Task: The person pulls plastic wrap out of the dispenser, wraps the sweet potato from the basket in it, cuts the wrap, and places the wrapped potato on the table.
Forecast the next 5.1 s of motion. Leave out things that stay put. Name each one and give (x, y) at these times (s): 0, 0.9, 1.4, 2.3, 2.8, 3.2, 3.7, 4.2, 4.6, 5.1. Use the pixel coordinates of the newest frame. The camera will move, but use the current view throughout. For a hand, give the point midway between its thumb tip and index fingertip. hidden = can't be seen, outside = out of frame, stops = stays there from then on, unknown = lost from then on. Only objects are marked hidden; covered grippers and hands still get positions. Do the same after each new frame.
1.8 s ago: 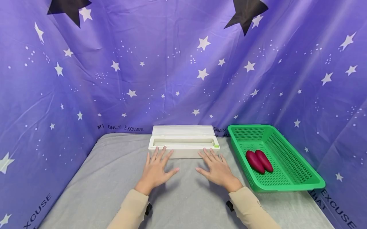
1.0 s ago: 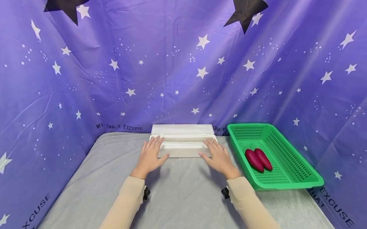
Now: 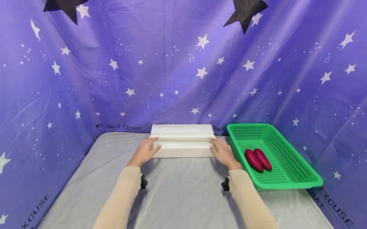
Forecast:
left hand: (161, 142) (160, 145) (160, 144) (159, 142) (159, 142) (159, 139) (159, 136) (157, 135) (157, 133) (157, 131)
right hand: (213, 144) (212, 145) (212, 145) (211, 145) (213, 145) (212, 141) (212, 137) (214, 136) (215, 133) (217, 132)

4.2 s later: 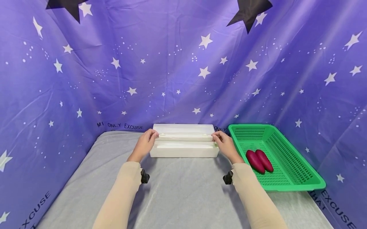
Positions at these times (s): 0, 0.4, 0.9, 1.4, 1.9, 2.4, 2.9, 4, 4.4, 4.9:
clear plastic wrap sheet: (185, 138) (185, 137) (185, 136) (185, 135) (186, 133) (186, 131) (186, 129) (186, 126) (187, 125) (187, 129)
left hand: (159, 135) (158, 133) (158, 130) (157, 127) (155, 124) (154, 121) (152, 118) (150, 112) (150, 112) (150, 119)
right hand: (216, 136) (216, 134) (218, 132) (220, 130) (222, 126) (224, 123) (226, 120) (230, 114) (231, 114) (233, 123)

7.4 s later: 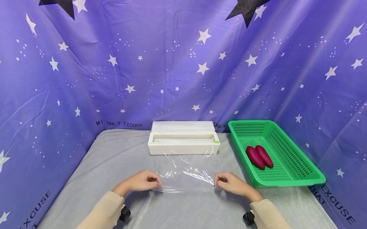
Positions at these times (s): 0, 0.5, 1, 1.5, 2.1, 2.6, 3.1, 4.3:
left hand: (162, 187) (161, 190) (161, 198) (162, 191) (165, 178) (170, 169) (177, 165) (187, 163)
right hand: (220, 187) (219, 193) (215, 197) (215, 195) (216, 183) (224, 164) (240, 151) (264, 142)

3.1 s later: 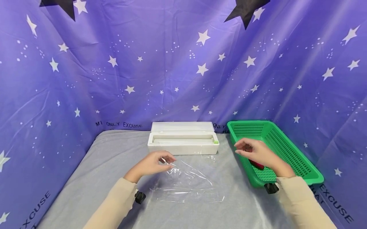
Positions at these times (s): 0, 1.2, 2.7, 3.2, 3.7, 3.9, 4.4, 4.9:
purple sweet potato: (264, 156) (264, 156) hidden hidden (265, 149) (263, 147) (256, 144) (246, 142)
left hand: (177, 165) (187, 163) (202, 167) (205, 165) (207, 164) (208, 163) (211, 159) (214, 153)
right hand: (239, 151) (263, 143) unknown

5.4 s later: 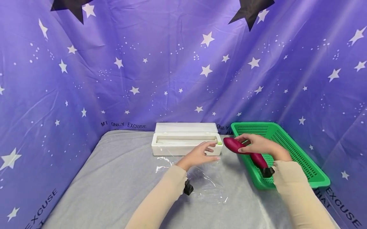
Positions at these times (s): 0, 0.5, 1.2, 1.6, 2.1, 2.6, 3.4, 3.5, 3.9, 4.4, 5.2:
purple sweet potato: (236, 146) (227, 152) (218, 154) (212, 153) (205, 157) (199, 167) (192, 184) (191, 185) (191, 188) stops
left hand: (221, 150) (224, 149) (217, 151) (210, 151) (202, 156) (196, 168) (188, 186) (188, 187) (187, 190) (184, 187) (175, 206)
right hand: (240, 146) (232, 153) (225, 156) (222, 156) (214, 161) (208, 171) (200, 187) (200, 188) (199, 191) (202, 188) (213, 206)

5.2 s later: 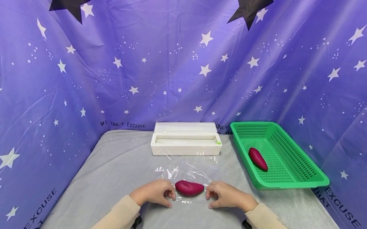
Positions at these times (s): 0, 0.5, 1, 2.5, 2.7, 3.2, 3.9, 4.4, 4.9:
clear plastic wrap sheet: (189, 175) (188, 174) (189, 172) (188, 168) (188, 168) (188, 166) (187, 162) (187, 161) (187, 159)
purple sweet potato: (189, 188) (189, 188) (190, 186) (190, 181) (190, 181) (189, 178) (189, 173) (188, 170) (188, 168)
left hand: (174, 205) (177, 193) (178, 184) (184, 175) (189, 181) (189, 179) (189, 174) (187, 169) (190, 169)
right hand: (212, 206) (213, 199) (207, 189) (205, 182) (205, 182) (206, 174) (193, 177) (193, 174) (193, 172)

